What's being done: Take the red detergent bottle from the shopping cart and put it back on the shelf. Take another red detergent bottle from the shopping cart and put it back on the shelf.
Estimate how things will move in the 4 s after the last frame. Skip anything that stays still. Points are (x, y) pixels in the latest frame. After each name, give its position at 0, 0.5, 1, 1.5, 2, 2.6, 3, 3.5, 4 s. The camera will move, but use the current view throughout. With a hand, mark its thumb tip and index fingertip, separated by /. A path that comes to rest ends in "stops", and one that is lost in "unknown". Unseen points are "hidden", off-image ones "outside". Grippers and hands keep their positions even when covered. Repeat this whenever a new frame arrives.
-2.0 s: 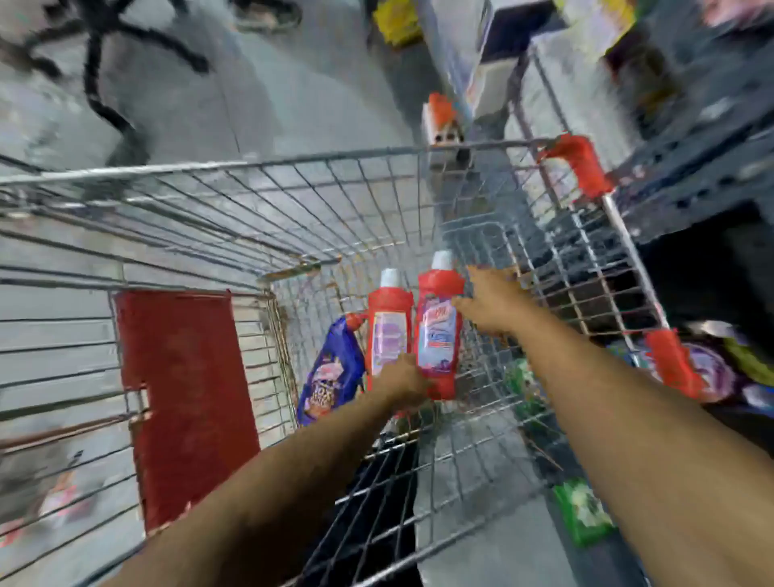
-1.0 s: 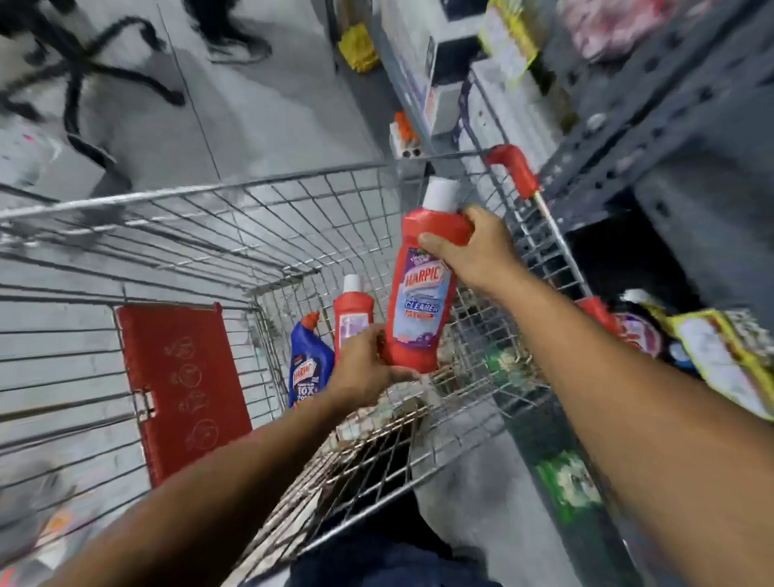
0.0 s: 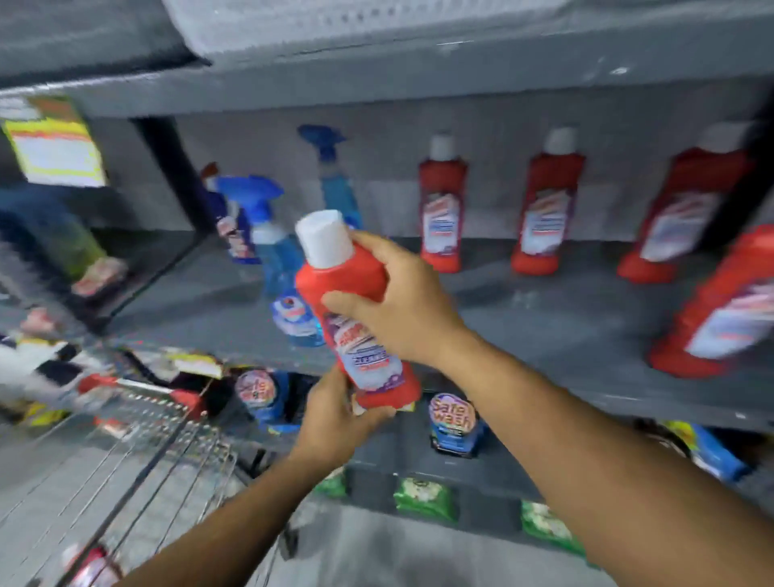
red Harpic bottle with white cap: (357, 321) (577, 283) (586, 289) stops
red Harpic bottle with white cap: (92, 569) (92, 569) (92, 569) (92, 569) (92, 569) (101, 585) (50, 513) outside (366, 291)
left hand: (388, 418)/(374, 373) (561, 371)/(547, 328) (565, 376)/(528, 318) (128, 436)/(103, 420) outside outside (93, 550)/(56, 558) (106, 480)/(36, 458) (407, 384)/(374, 331)
right hand: (324, 301)/(338, 240) (584, 260)/(607, 213) (589, 257)/(667, 191) (204, 383)/(181, 367) (29, 542)/(32, 523) (68, 581)/(91, 560) (20, 499)/(47, 478) outside (330, 271)/(358, 228)

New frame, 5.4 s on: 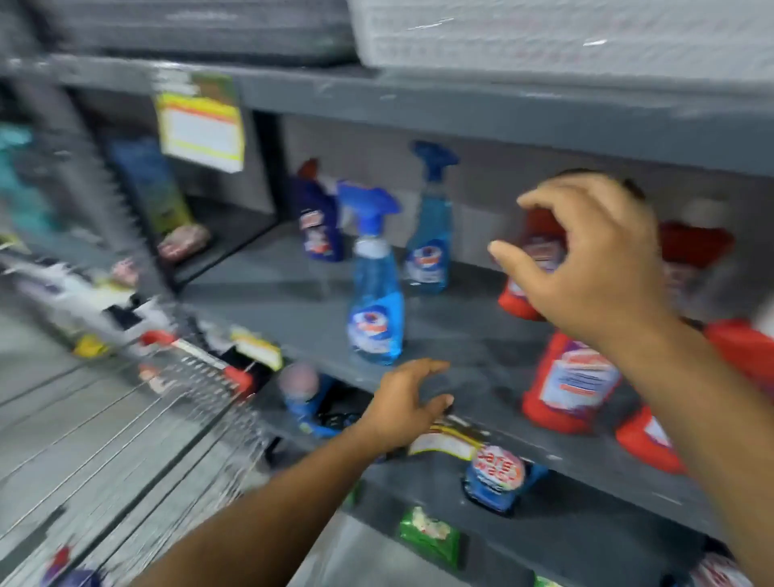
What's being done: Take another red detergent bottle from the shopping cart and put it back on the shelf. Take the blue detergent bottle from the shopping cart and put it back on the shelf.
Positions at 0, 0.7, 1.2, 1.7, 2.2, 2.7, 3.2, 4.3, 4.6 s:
blue Harpic bottle with red cap: (70, 574) (70, 574) (70, 574) outside outside (62, 300) (259, 278) (240, 274) (238, 273)
left hand: (449, 399)/(444, 368) outside outside outside (37, 524)/(10, 513) (100, 401)/(75, 372) (272, 332)/(264, 314) (236, 320)/(242, 298) (237, 323)/(234, 298)
right hand: (495, 241)/(523, 202) (47, 466)/(53, 448) outside/(55, 580) outside/(48, 576) (8, 434)/outside (76, 280)/(60, 246) (260, 269)/(260, 235) (229, 258)/(252, 239) (234, 282)/(258, 248)

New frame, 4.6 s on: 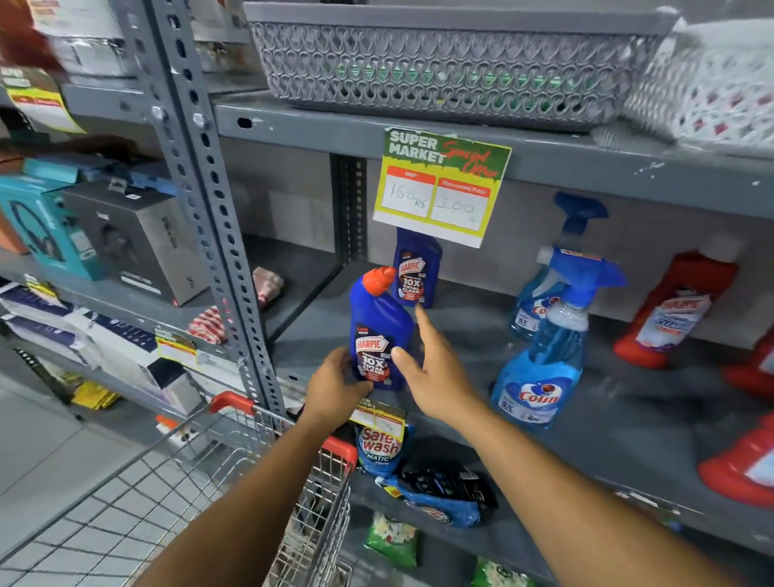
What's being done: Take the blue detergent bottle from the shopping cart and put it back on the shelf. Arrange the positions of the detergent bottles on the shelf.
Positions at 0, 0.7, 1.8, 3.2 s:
red Harpic bottle with white cap: (747, 464) (747, 464) outside outside
left hand: (371, 386)/(360, 357) (503, 432)/(525, 377) (666, 486)/(678, 421) outside
right hand: (396, 349)/(412, 307) (528, 441)/(550, 389) (700, 507)/(722, 447) outside

